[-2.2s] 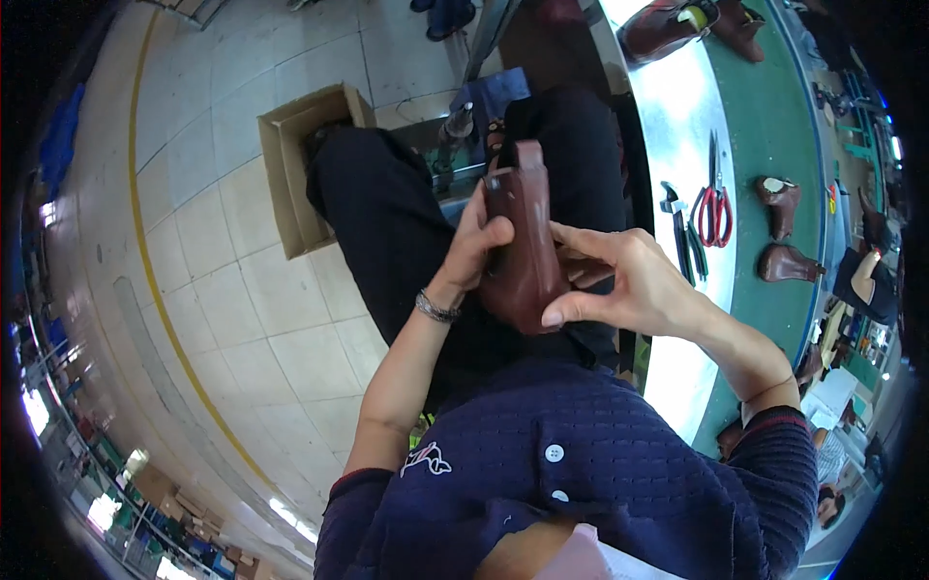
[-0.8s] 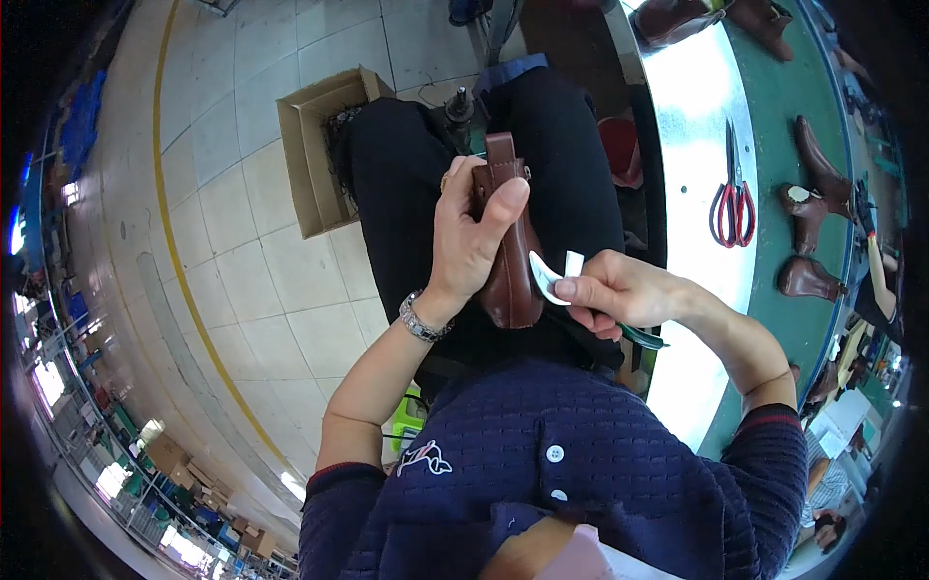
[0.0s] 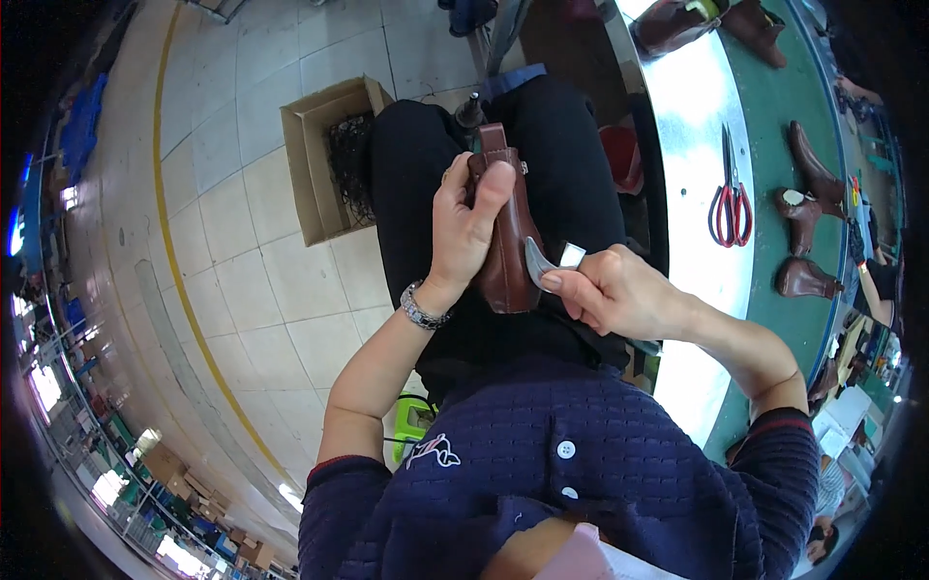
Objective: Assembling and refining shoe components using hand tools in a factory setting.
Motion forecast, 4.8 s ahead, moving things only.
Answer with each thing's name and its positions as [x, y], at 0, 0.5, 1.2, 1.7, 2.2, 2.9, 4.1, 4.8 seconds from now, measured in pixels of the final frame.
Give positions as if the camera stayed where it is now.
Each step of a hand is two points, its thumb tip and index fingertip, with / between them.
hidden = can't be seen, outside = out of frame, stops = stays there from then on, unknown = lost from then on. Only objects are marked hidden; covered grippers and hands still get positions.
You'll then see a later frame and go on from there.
brown leather ankle boot: [507, 232] [520, 250] [507, 214] [521, 236] [512, 222] [461, 190] [526, 187] [519, 190]
green-handled lasting pliers: [584, 287] [605, 294] [576, 284] [607, 287] [587, 299] [674, 297] [560, 125] [561, 3]
thin black tie band: hidden hidden hidden hidden hidden [439, 178] [496, 125] [485, 132]
left hand: [505, 167]/[508, 179] [512, 187]/[518, 200] [483, 141]/[505, 167] [506, 165]/[505, 190] [496, 190]/[480, 129] [423, 149]/[447, 142] [472, 75]/[470, 50] [459, 107]/[472, 77]
right hand: [545, 281]/[584, 316] [558, 281]/[621, 318] [541, 253]/[570, 314] [551, 267]/[620, 312] [559, 263]/[581, 323] [644, 283]/[652, 288] [569, 162]/[551, 80] [606, 77]/outside

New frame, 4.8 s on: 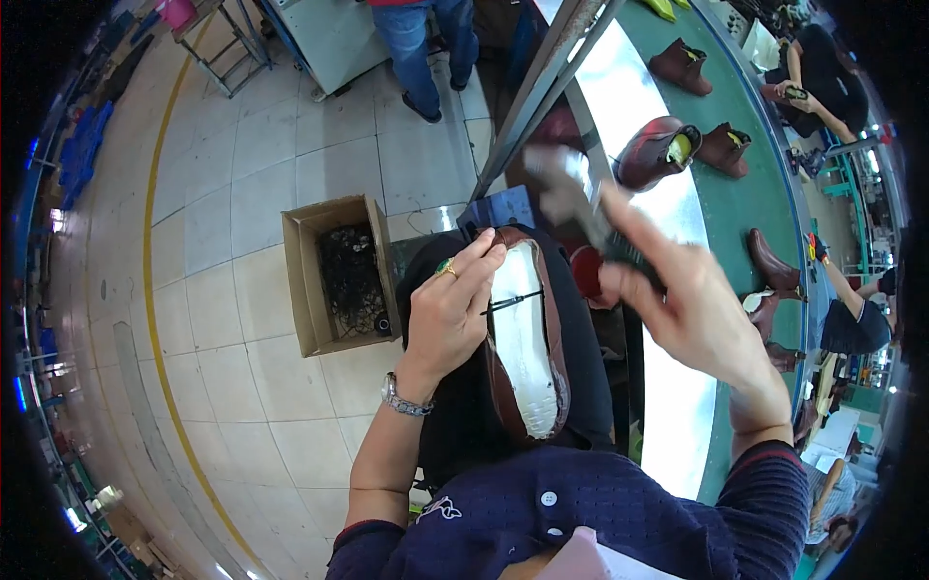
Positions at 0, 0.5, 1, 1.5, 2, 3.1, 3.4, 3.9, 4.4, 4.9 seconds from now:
brown leather ankle boot: [525, 333] [532, 334] [522, 335] [524, 333] [505, 327] [515, 323] [510, 324] [505, 322] [518, 319] [524, 322]
green-handled lasting pliers: [595, 220] [558, 266] [556, 245] [649, 277] [660, 284] [660, 284] [660, 284] [660, 284] [660, 298] [551, 340]
red-handled scissors: [698, 305] [698, 305] [698, 305] [698, 305] [699, 304] [636, 416] [696, 365] [716, 385] stops
thin black tie band: [512, 300] [522, 293] [512, 296] [511, 284] [497, 282] [504, 277] [410, 268] [262, 257] hidden hidden
left hand: [491, 275]/[504, 252] [495, 269]/[508, 245] [486, 265]/[475, 237] [494, 246]/[514, 219] [494, 246]/[492, 209] [511, 298]/[477, 246] [506, 280]/[499, 276] [281, 259]/[252, 235] [532, 341]/[481, 348] [509, 350]/[493, 360]
right hand: [617, 278]/[603, 182] [568, 296]/[557, 227] [557, 289]/[544, 202] [642, 295]/[657, 256] [695, 332]/[706, 322] [585, 393]/[593, 410] [674, 354]/[673, 347] [673, 287]/[691, 271] [657, 294]/[648, 282] [588, 367]/[535, 321]

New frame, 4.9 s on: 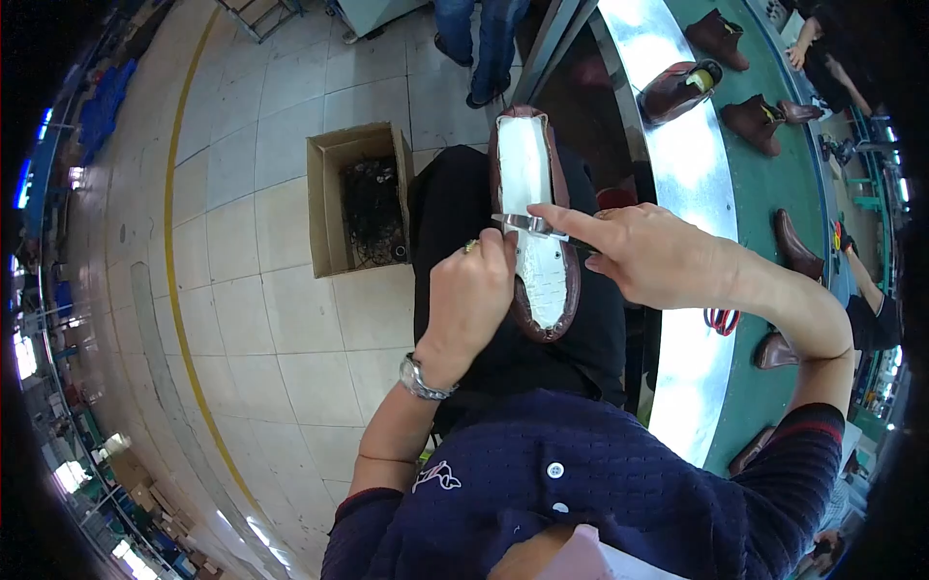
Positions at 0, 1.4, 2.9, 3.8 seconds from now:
brown leather ankle boot: [533, 225] [526, 228] [525, 218] [572, 157]
green-handled lasting pliers: [559, 232] [534, 184] [527, 322] [665, 203]
left hand: [514, 240]/[497, 250] [530, 216]/[515, 176] [543, 302]/[543, 266] [599, 125]/[584, 120]
right hand: [597, 264]/[542, 205] [569, 198]/[515, 156] [573, 317]/[506, 306] [666, 208]/[654, 179]

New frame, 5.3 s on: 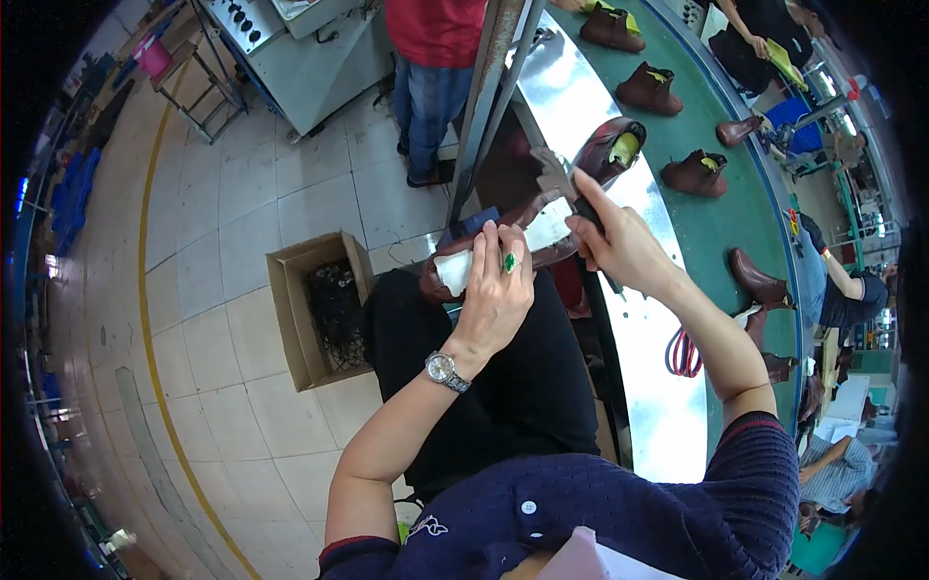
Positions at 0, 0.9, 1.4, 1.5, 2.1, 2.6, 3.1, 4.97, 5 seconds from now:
brown leather ankle boot: [523, 244] [518, 233] [520, 231] [514, 231] [503, 284] [497, 357] [518, 388] [499, 352] [498, 352]
green-handled lasting pliers: [578, 207] [512, 244] [573, 242] [605, 263] [633, 301] stops
left hand: [525, 272]/[514, 231] [476, 285]/[466, 236] [501, 274]/[496, 202] [508, 263]/[510, 181] [459, 255]/[477, 229] [440, 318]/[504, 314] [464, 353]/[507, 335] [468, 375]/[492, 384] [471, 377]/[494, 392]
right hand: [574, 230]/[568, 183] [532, 261]/[511, 205] [568, 281]/[571, 221] [599, 292]/[617, 238] [627, 325]/[633, 293] [578, 318]/[570, 290] [581, 312]/[508, 373] [523, 416]/[529, 347] [524, 414]/[529, 347]

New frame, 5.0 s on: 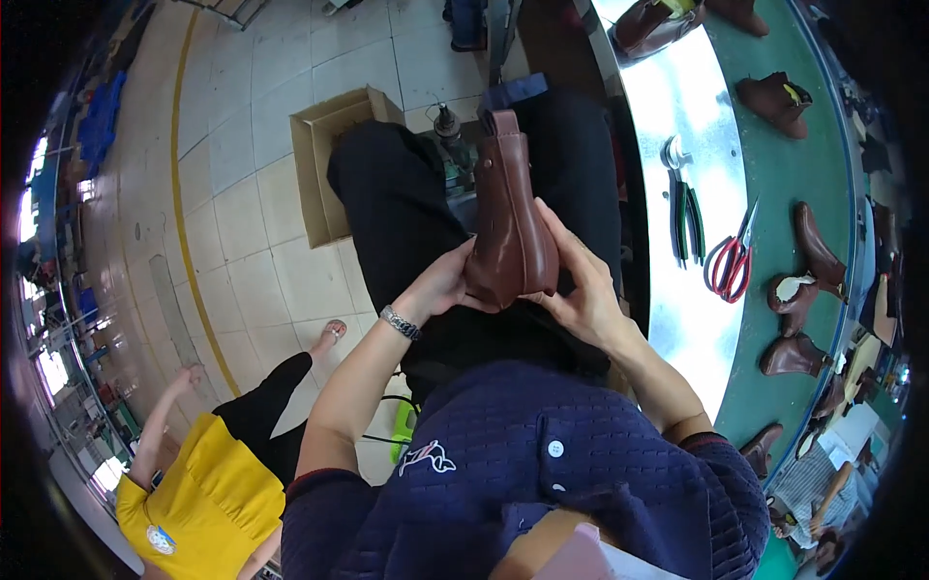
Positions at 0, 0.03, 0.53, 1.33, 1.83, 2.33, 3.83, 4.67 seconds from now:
brown leather ankle boot: [509, 215] [508, 216] [483, 233] [498, 248] [506, 263] [494, 241] [491, 221] [456, 195]
green-handled lasting pliers: [681, 200] [681, 200] [681, 200] [558, 304] [547, 304] [535, 288] [585, 232] [679, 115]
left hand: [476, 239]/[503, 255] [479, 242]/[505, 264] [482, 185]/[484, 172] [492, 196]/[482, 175] [491, 206]/[478, 207] [469, 181]/[470, 185] [454, 156]/[474, 172] [439, 140]/[440, 116]
right hand: [521, 292]/[536, 207] [522, 291]/[538, 208] [643, 203]/[662, 174] [540, 286]/[537, 301] [529, 313]/[547, 288] [518, 302]/[540, 273] [565, 227]/[574, 214] [471, 274]/[497, 173]

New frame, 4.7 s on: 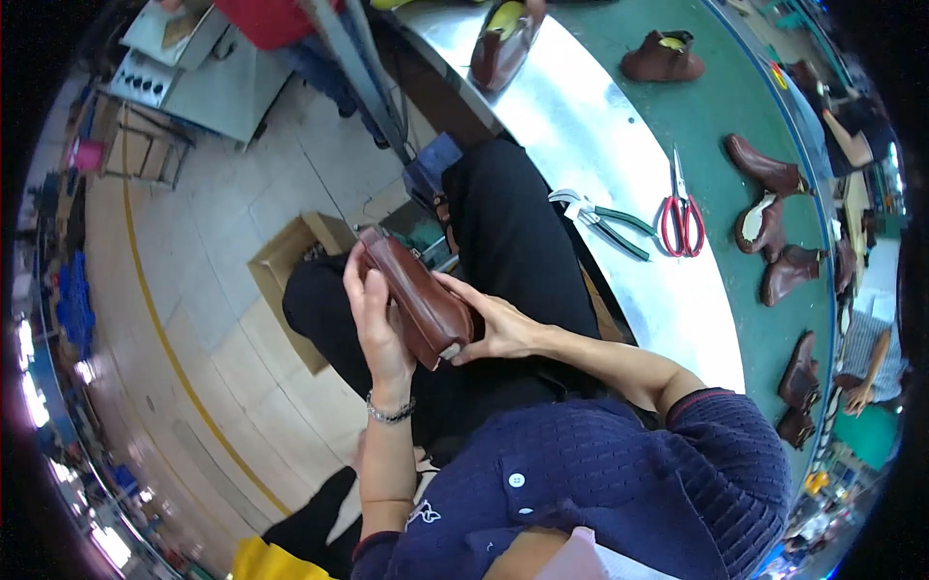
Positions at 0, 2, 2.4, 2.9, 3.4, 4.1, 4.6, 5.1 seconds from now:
brown leather ankle boot: [418, 297] [740, 156] stops
brown leather ankle boot: [662, 61] [686, 73] [725, 94] [451, 321] [403, 300] [410, 291] [438, 259] [446, 253]
right hand: [460, 360]/[443, 265] [659, 51]/[674, 54] [773, 48]/[757, 47] [412, 266]/[438, 268] [458, 350]/[442, 268] [456, 296]/[445, 247] [486, 264]/[475, 253] [492, 259]/[477, 210]

